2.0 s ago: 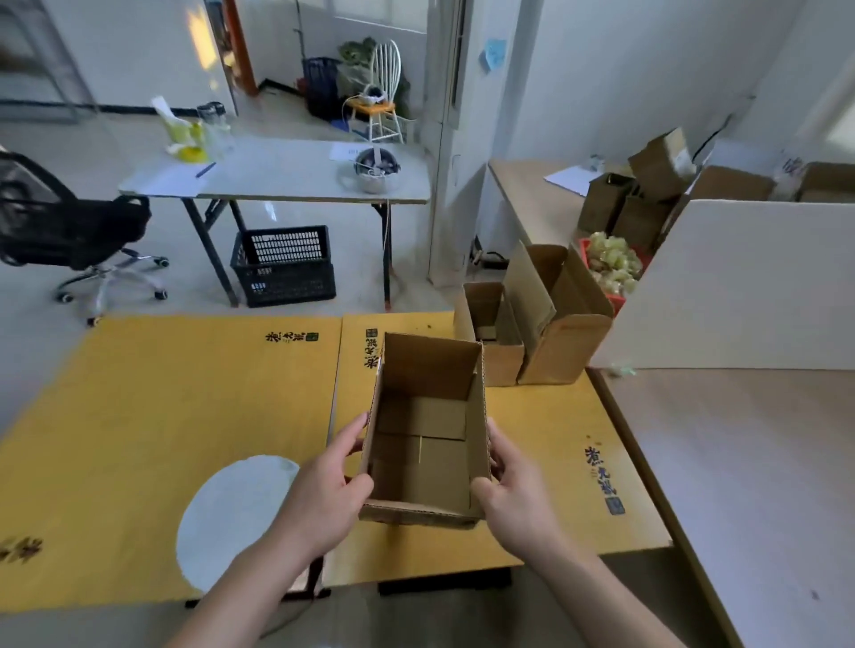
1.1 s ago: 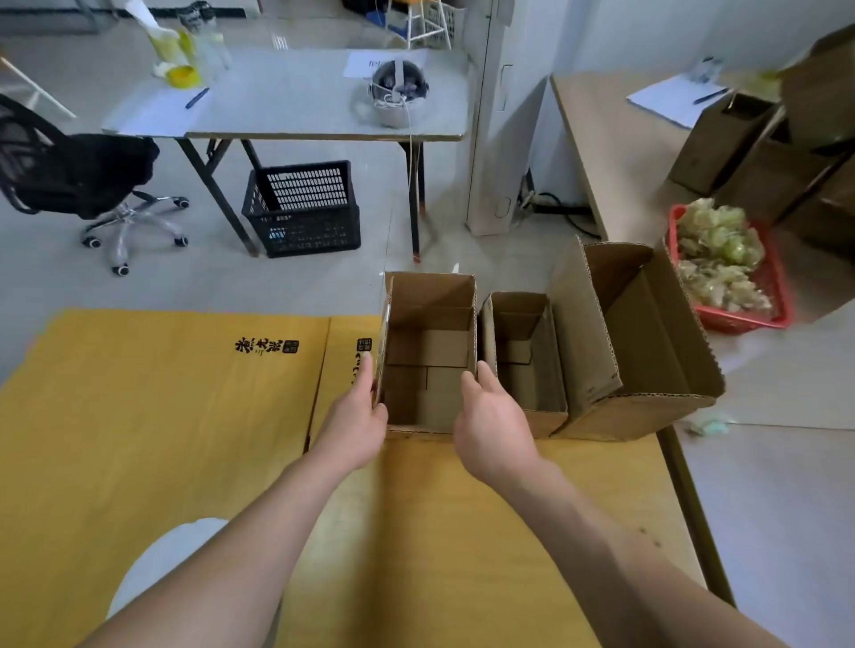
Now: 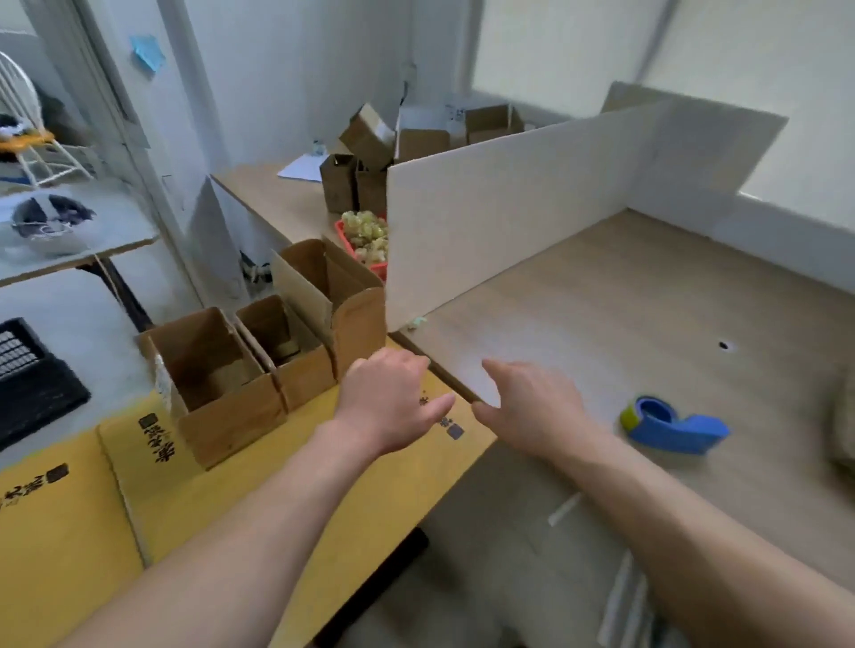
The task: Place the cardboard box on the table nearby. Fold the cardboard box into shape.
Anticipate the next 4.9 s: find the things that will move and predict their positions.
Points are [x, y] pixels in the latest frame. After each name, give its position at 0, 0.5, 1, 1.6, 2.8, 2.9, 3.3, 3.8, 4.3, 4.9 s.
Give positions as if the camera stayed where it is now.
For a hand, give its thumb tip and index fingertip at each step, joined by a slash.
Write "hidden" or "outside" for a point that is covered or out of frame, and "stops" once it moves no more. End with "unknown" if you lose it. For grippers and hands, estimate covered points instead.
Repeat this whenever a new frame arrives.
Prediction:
left hand: [459, 390]/[429, 360] [805, 472]/[762, 426] outside outside outside outside outside outside outside outside
right hand: [473, 398]/[487, 377] [814, 492]/[831, 478] outside outside outside outside outside outside outside outside

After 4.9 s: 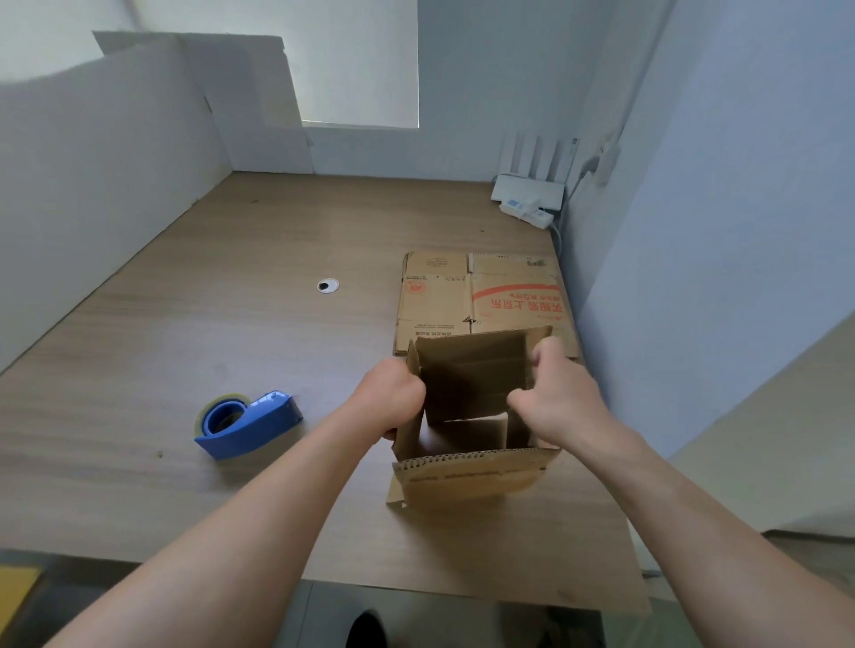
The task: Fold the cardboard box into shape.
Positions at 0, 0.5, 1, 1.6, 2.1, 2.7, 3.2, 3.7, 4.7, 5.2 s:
cardboard box with white labels: [473, 420] [473, 426] [482, 434] [501, 444] [493, 445] [480, 409] [451, 399] [434, 444] [432, 472] [435, 473]
left hand: [401, 393]/[416, 401] [466, 398]/[429, 383] [441, 427]/[448, 432] [458, 462]/[437, 374] [461, 447]/[452, 410] [436, 376]/[422, 365] [418, 446]/[402, 404] [381, 445]/[374, 462] [399, 546]/[372, 452] [406, 557]/[403, 504]
right hand: [513, 388]/[530, 357] [508, 402]/[482, 404] [528, 471]/[525, 451] [531, 472]/[579, 376] [540, 431]/[546, 458] [546, 398]/[532, 429] [493, 464]/[492, 433] [474, 462]/[482, 469] [456, 544]/[494, 458] [476, 440]/[493, 406]

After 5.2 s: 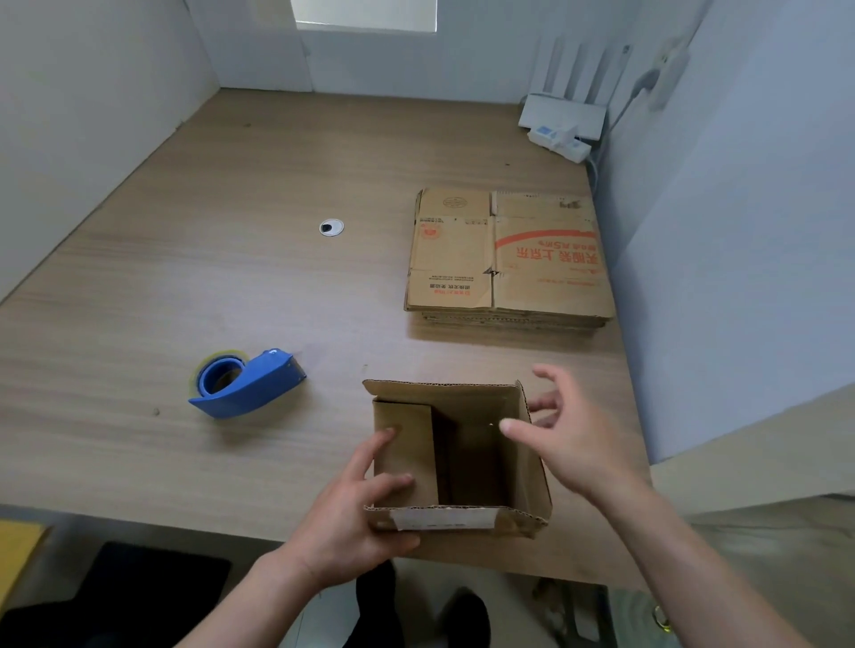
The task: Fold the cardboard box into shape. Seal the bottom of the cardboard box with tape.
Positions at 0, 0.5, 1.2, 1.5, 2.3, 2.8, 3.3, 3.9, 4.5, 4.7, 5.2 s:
cardboard box with white labels: [454, 461] [451, 471] [456, 466] [447, 440] [431, 418] [407, 399] [419, 402] [415, 403] [416, 411] [418, 411] [420, 402]
blue tape dispenser: [247, 382] [247, 382] [247, 382] [247, 382] [247, 382] [247, 382] [247, 382] [251, 375] [391, 357] [400, 365] [401, 372]
left hand: [419, 542]/[415, 482] [421, 502]/[391, 433] [441, 509]/[405, 412] [424, 455]/[400, 412] [391, 401]/[396, 400] [381, 388]/[385, 387] [384, 388]/[389, 391] [244, 395]/[236, 379] [369, 393]/[375, 361] [374, 406]/[381, 375] [382, 396]/[392, 371]
right hand: [501, 420]/[521, 380] [491, 431]/[490, 412] [491, 488]/[500, 428] [488, 432]/[499, 407] [495, 416]/[491, 397] [426, 388]/[462, 346] [449, 405]/[473, 363] [451, 407]/[469, 366] [464, 401]/[468, 365] [464, 406]/[470, 366] [458, 391]/[455, 395]

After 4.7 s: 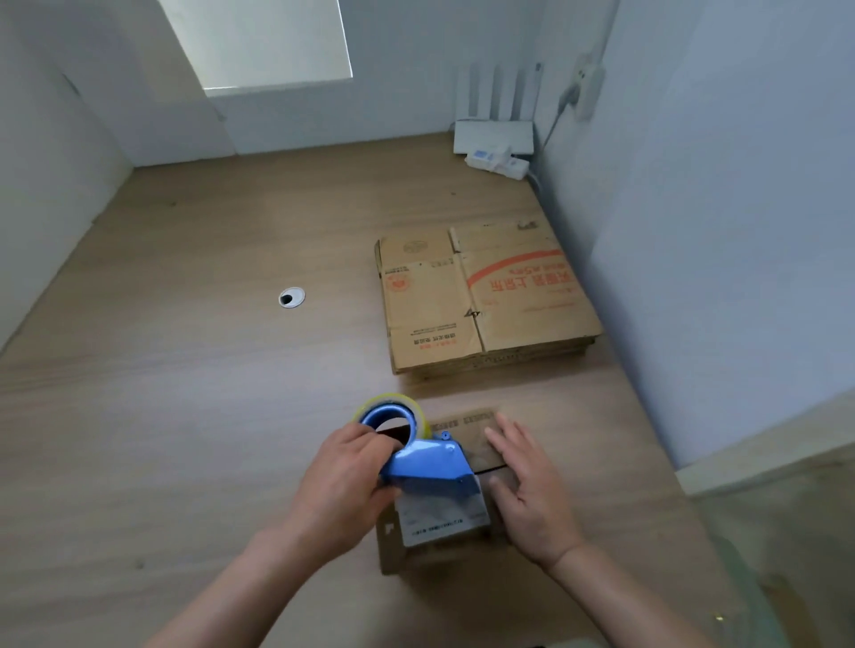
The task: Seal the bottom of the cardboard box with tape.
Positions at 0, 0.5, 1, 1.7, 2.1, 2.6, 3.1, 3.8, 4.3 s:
blue tape dispenser: [414, 452] [417, 458] [410, 465] [423, 447] [417, 459] [418, 471] [415, 469] [421, 471] [410, 472]
left hand: [396, 505]/[397, 470] [403, 491]/[406, 460] [388, 507]/[386, 473] [418, 461]/[399, 442] [399, 468]/[381, 455] [415, 478]/[398, 461] [413, 471]/[394, 455] [419, 477]/[403, 457] [412, 471]/[393, 462]
right hand: [490, 475]/[484, 428] [484, 467]/[479, 469] [491, 463]/[501, 476] [532, 417]/[529, 446] [532, 452]/[523, 475] [515, 452]/[512, 484] [520, 482]/[550, 451] [472, 552]/[484, 434] [476, 557]/[484, 436]

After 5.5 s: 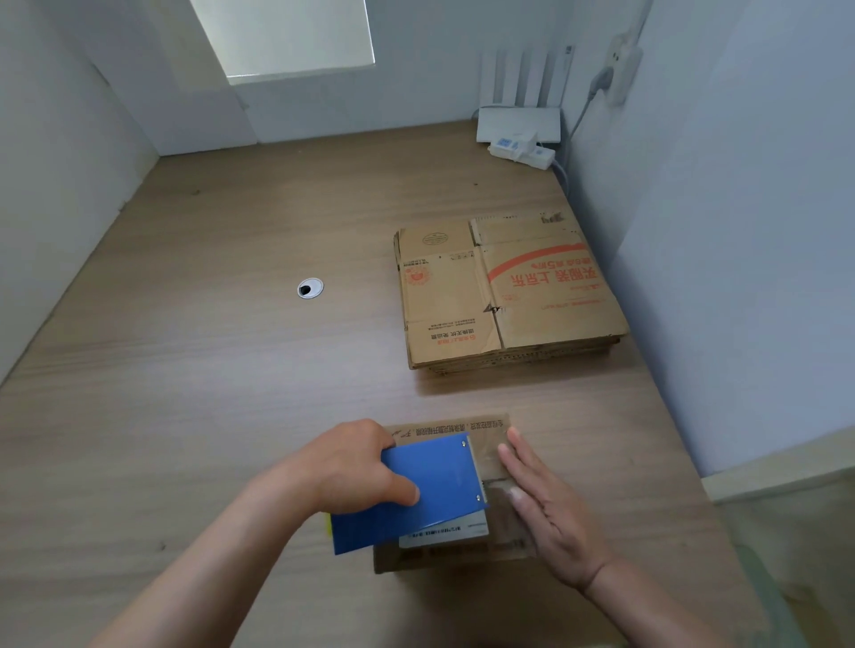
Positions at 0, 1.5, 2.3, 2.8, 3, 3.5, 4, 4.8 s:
blue tape dispenser: [412, 490] [270, 511] [306, 484] [331, 496] [304, 476] [272, 501] [271, 490] [276, 468]
left hand: [419, 487]/[403, 475] [263, 516]/[249, 507] [318, 483]/[296, 466] [332, 482]/[320, 478] [305, 470]/[279, 472] [267, 498]/[243, 510] [265, 489]/[242, 498] [269, 470]/[249, 478]
right hand: [512, 487]/[499, 441] [511, 481]/[501, 445] [513, 483]/[497, 442] [508, 487]/[490, 446] [493, 457]/[493, 439] [362, 512]/[370, 469] [356, 476]/[358, 438] [444, 474]/[482, 380]

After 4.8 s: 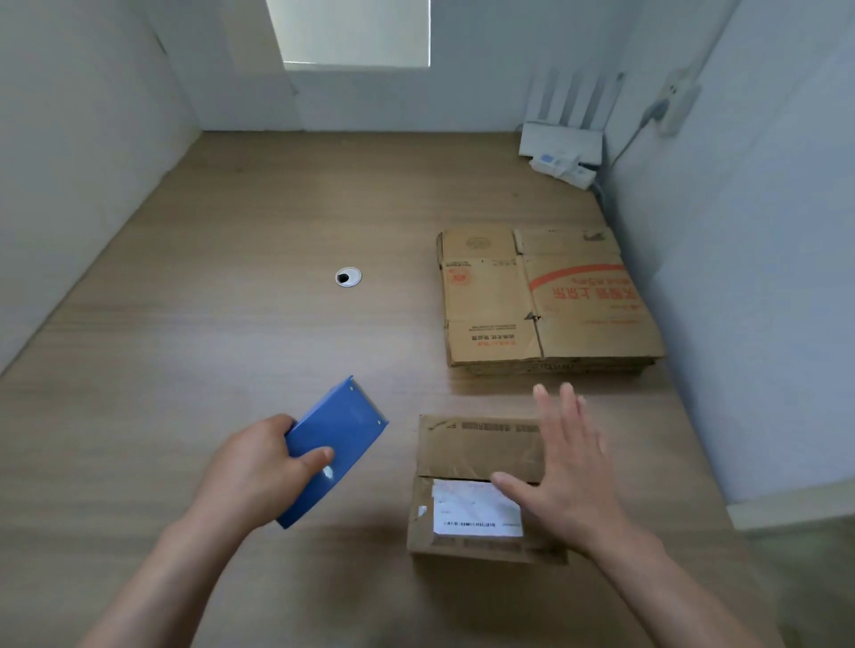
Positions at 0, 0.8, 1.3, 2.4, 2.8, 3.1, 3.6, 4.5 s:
cardboard box with white labels: [488, 485] [513, 503] [512, 509] [512, 509] [512, 509] [518, 505] stops
blue tape dispenser: [330, 446] [367, 442] [450, 443] [401, 416] [400, 417] [400, 419] [372, 436] [394, 460]
left hand: [323, 447]/[303, 452] [358, 445]/[341, 442] [424, 472]/[423, 436] [399, 416]/[387, 414] [399, 417]/[387, 414] [400, 421]/[387, 418] [367, 440]/[357, 436] [386, 447]/[380, 441]
right hand: [492, 471]/[537, 383] [517, 490]/[529, 427] [526, 452]/[489, 405] [563, 417]/[565, 426] [555, 408]/[559, 420] [558, 407]/[593, 372] [515, 444]/[517, 401] [506, 439]/[496, 391]

